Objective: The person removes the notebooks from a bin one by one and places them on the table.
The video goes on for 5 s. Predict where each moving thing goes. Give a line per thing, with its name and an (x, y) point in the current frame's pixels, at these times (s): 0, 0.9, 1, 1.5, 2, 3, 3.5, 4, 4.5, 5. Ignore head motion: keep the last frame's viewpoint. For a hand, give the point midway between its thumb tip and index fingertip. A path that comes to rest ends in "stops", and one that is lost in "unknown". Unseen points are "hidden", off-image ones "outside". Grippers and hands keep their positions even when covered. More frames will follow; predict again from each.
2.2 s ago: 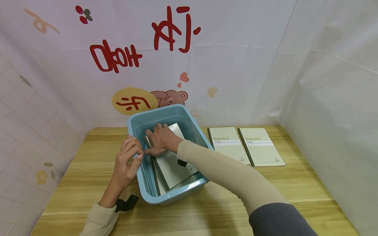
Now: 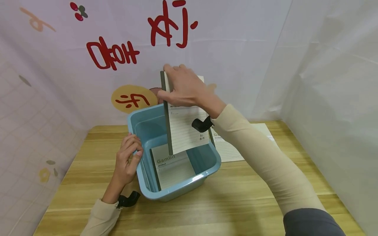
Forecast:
cream Gambit notebook: (187, 115) (225, 114) (231, 118) (258, 142) (269, 164) (281, 192) (284, 193) (282, 201) stops
right hand: (163, 86) (213, 89) (220, 94) (244, 119) (254, 140) (257, 171) (257, 173) (253, 158) (239, 140) (214, 121)

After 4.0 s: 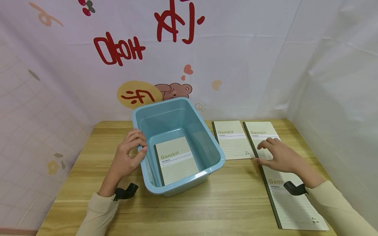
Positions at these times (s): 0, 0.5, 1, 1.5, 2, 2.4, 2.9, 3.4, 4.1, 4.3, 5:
right hand: (258, 157) (244, 138) (219, 119) (185, 104) (158, 112) (152, 124) (154, 136) (155, 148) (155, 150) (156, 151) (154, 145)

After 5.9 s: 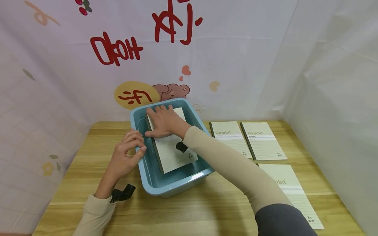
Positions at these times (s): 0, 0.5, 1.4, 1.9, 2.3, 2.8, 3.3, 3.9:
cream Gambit notebook: (172, 140) (171, 134) (197, 107) (229, 116) (244, 132) (250, 154) (246, 181) (246, 194)
right hand: (146, 123) (145, 111) (169, 76) (207, 89) (225, 106) (230, 130) (223, 158) (218, 169)

